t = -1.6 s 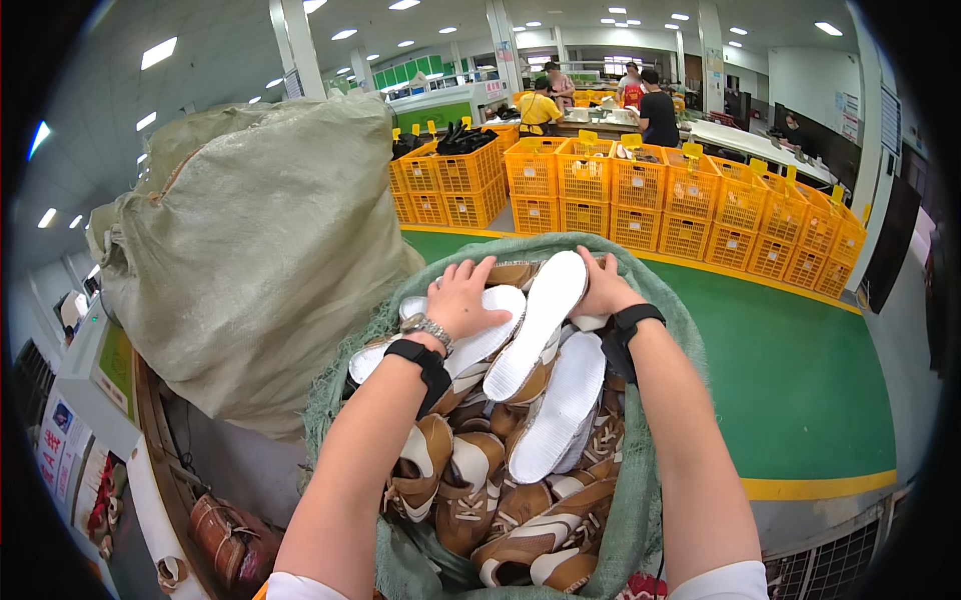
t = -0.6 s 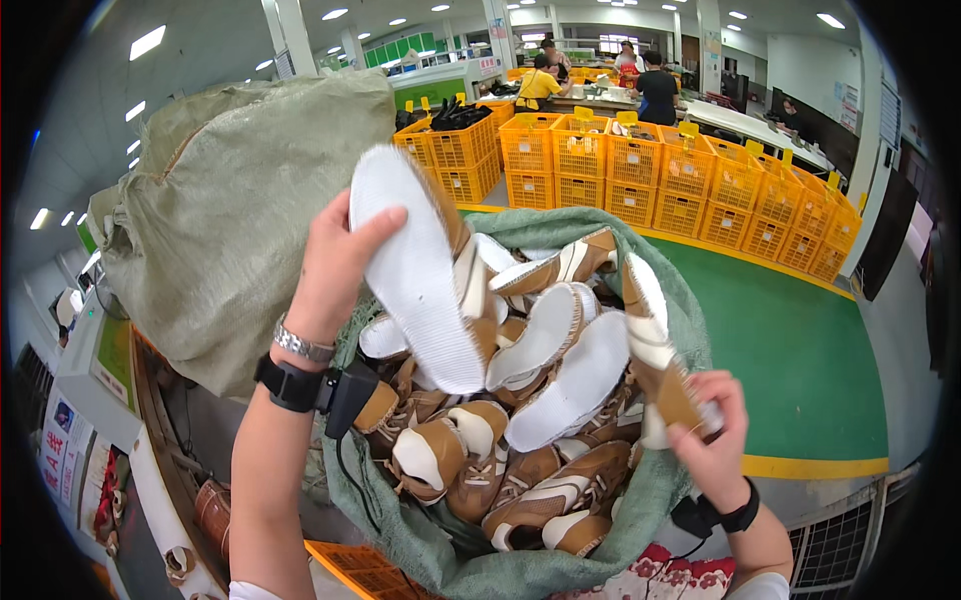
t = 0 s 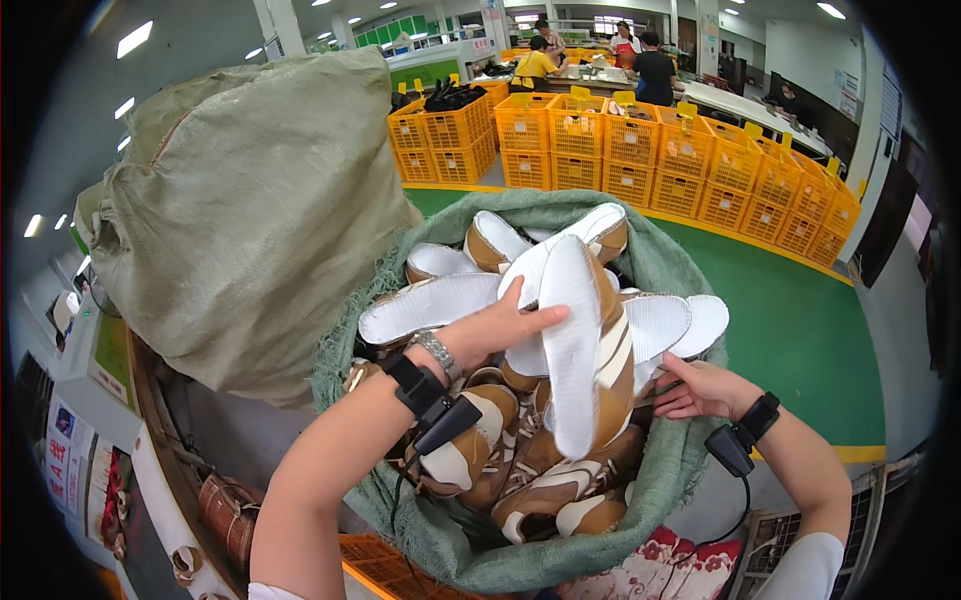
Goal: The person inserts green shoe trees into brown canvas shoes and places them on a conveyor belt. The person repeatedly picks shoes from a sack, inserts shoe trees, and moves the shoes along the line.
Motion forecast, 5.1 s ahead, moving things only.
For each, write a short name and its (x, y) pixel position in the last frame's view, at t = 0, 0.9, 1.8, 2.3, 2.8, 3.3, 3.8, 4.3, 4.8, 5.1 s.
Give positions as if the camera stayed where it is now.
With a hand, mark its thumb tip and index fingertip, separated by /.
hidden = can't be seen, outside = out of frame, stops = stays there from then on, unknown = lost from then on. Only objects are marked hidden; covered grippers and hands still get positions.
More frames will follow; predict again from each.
bunch of brown canvas shoes: (601, 337) (584, 342) (563, 349) (612, 367) hidden hidden hidden hidden hidden hidden
left hand: (569, 319)/(523, 287) (520, 283)/(494, 219) (537, 376)/(496, 296) (600, 452)/(540, 310) unknown
right hand: (659, 351)/(656, 384) (613, 376)/(612, 358) (583, 371)/(568, 356) (653, 404)/(607, 369) outside unknown

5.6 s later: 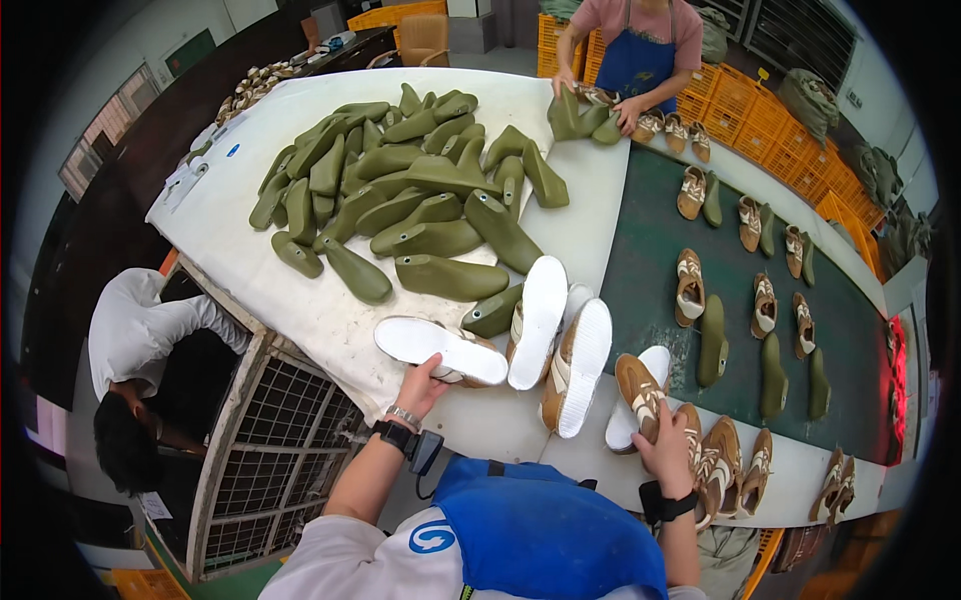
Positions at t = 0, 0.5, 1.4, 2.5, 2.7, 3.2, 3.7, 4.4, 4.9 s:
brown canvas shoe with white stripes: (440, 352) (524, 344) (532, 328) (582, 180) stops
brown canvas shoe with white stripes: (536, 321) (536, 321) (536, 321) (536, 321) (536, 321) (588, 311) (565, 353) (543, 332) (534, 319)
brown canvas shoe with white stripes: (578, 367) (578, 367) (578, 367) (589, 365) (590, 366) (595, 356) (559, 300) (640, 376) (580, 408)
left hand: (439, 351)/(439, 346) (511, 338)/(514, 320) (518, 362)/(513, 343) (578, 399)/(555, 362) (572, 392)/(553, 378) (564, 338)/(561, 343) (517, 319)/(529, 308) (525, 341)/(517, 309) (510, 346)/(501, 315)
right hand: (641, 437)/(665, 402) (616, 406)/(625, 380) (572, 240)/(577, 229) (624, 335)/(619, 322) (597, 421)/(603, 397) (556, 408)/(577, 380) (620, 363)/(625, 329) (680, 389)/(674, 373) (629, 421)/(638, 402)

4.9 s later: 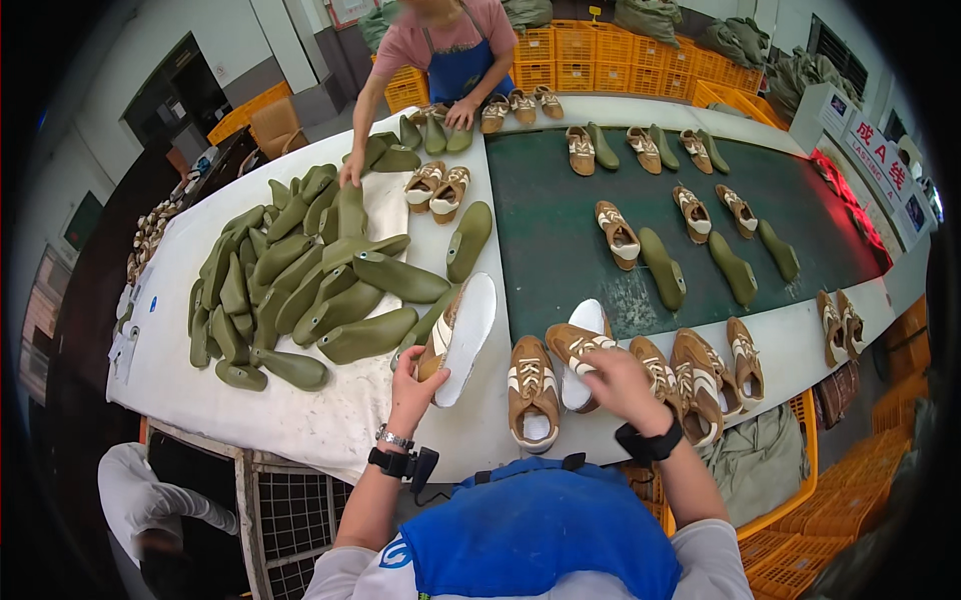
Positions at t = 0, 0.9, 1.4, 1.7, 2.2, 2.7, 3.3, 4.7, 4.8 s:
brown canvas shoe with white stripes: (458, 337) (407, 189) stops
brown canvas shoe with white stripes: (583, 360) (583, 360) (583, 361) (587, 401) stops
brown canvas shoe with white stripes: (586, 354) (626, 349) (634, 355) (618, 401) (624, 396) (624, 396) (624, 396) (569, 341) (570, 340)
green plastic shoe tree: (426, 322) (426, 322) (426, 322) (426, 322) (437, 331) (552, 267) (583, 267) (604, 271) (604, 271)
left hand: (444, 372)/(424, 348) (530, 376)/(522, 338) (586, 388)/(574, 359) (547, 431)/(551, 416) (429, 348)/(409, 344) (552, 342)/(546, 310) (500, 410)/(487, 379) (550, 391)/(551, 351) (551, 391)/(557, 357)
right hand: (586, 384)/(586, 362) (657, 392)/(657, 370) (649, 404)/(658, 375) (638, 421)/(642, 416) (566, 381)/(561, 360) (561, 256)/(550, 266) (581, 302)/(572, 281) (584, 385)/(587, 351) (587, 385)/(587, 354)

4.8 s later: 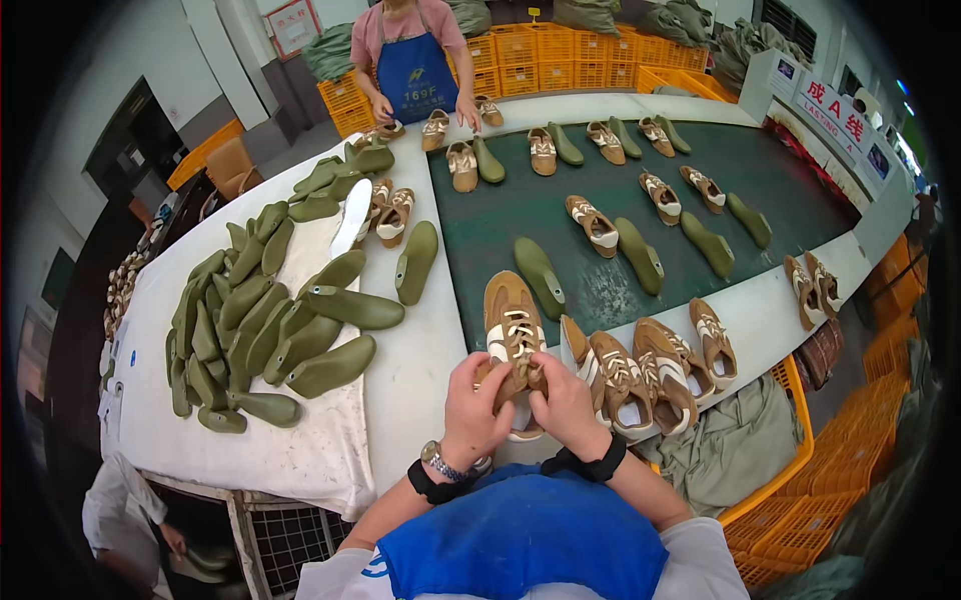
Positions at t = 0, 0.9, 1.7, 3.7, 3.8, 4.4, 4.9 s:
brown canvas shoe with white stripes: (479, 409) (479, 409) (479, 409) (477, 414) (471, 406) (476, 388) (474, 388)
brown canvas shoe with white stripes: (515, 348) (508, 363) (489, 351) (513, 224) stops
green plastic shoe tree: (416, 261) (416, 261) (416, 261) (465, 311) (477, 303) stops
left hand: (503, 400)/(502, 367) (496, 384)/(512, 365) (471, 363)/(468, 336) (468, 444)/(451, 421) (458, 426)/(451, 420) (461, 400)/(454, 385) (449, 391)/(459, 369)
right hand: (538, 389)/(533, 360) (544, 385)/(531, 359) (504, 420)/(501, 391) (494, 346)/(484, 339) (488, 395)/(483, 373) (488, 404)/(474, 383) (489, 398)/(486, 390)

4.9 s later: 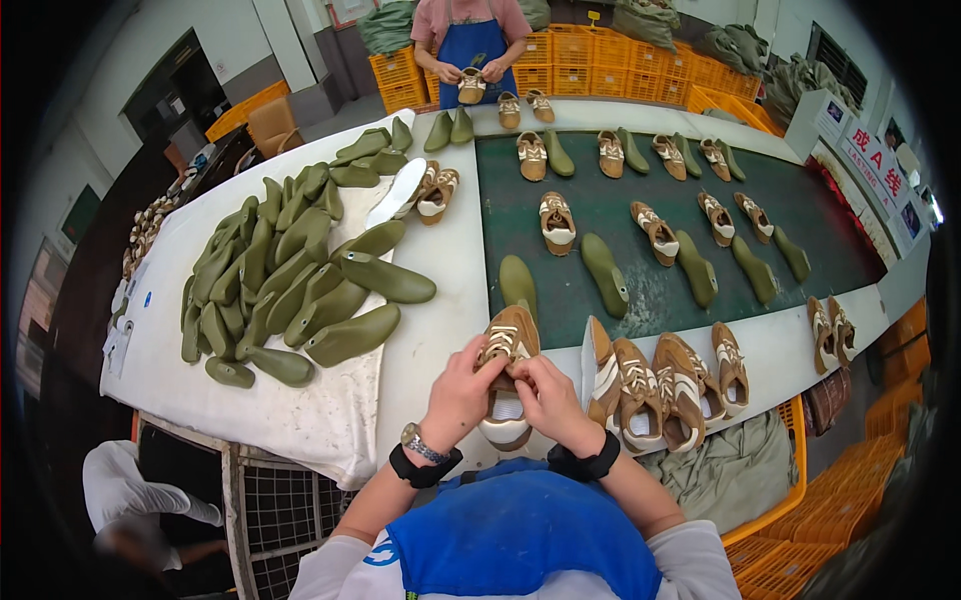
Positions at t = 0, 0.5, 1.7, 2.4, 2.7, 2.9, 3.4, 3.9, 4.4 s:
brown canvas shoe with white stripes: (508, 375) (506, 378) (501, 234) stops
brown canvas shoe with white stripes: (601, 375) (601, 375) (601, 375) (601, 375) (601, 375) (601, 375) (601, 375) (588, 362) (582, 395)
green plastic shoe tree: (518, 289) (518, 289) (518, 289) (518, 289) (518, 289) (518, 289) (534, 295) (541, 299) (541, 299)
left hand: (479, 375)/(493, 354) (486, 389)/(497, 382) (424, 425)/(419, 415) (443, 429)/(442, 418) (446, 435)/(443, 422) (449, 434)/(448, 422) (456, 440)/(457, 425) (568, 411)/(567, 367) (564, 422)/(550, 433)
right hand: (519, 388)/(517, 379) (538, 363)/(546, 354) (509, 276)/(505, 252) (508, 274)/(509, 258) (496, 275)/(500, 260) (508, 278)/(515, 257) (540, 317)/(542, 288) (619, 440)/(634, 422) (617, 440)/(621, 425)

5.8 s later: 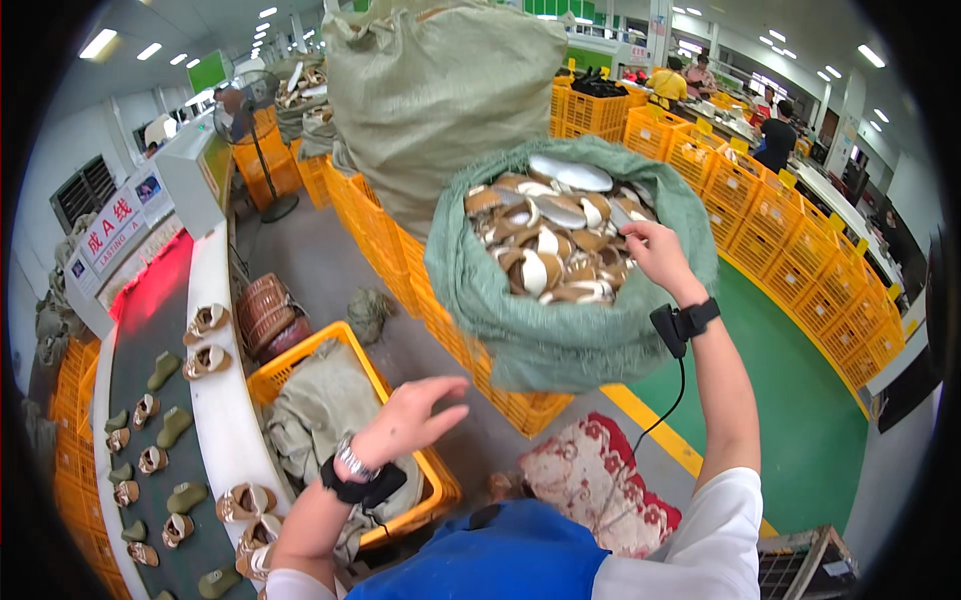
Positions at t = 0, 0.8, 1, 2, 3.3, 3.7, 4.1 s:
brown canvas shoe with white stripes: hidden (452, 191) (507, 226) (387, 277) (387, 277) hidden hidden
bunch of brown canvas shoes: (601, 214) (564, 208) (588, 228) (505, 236) (526, 248) (655, 253) (641, 301)
brown canvas shoe with white stripes: (538, 267) (538, 267) (538, 267) (538, 267) (537, 291) (560, 257) (555, 299)
left hand: (463, 414)/(462, 386) (452, 175)/(444, 167) (476, 217)/(467, 204) (462, 289)/(440, 274) (508, 272)/(544, 276) (590, 253)/(594, 251) (579, 287)/(580, 306)
right hand: (628, 238)/(622, 232) (570, 213)/(574, 205) (596, 229)/(588, 236) (511, 230)/(511, 217) (545, 238)/(543, 223) (656, 278)/(653, 262) (667, 321)/(648, 319)

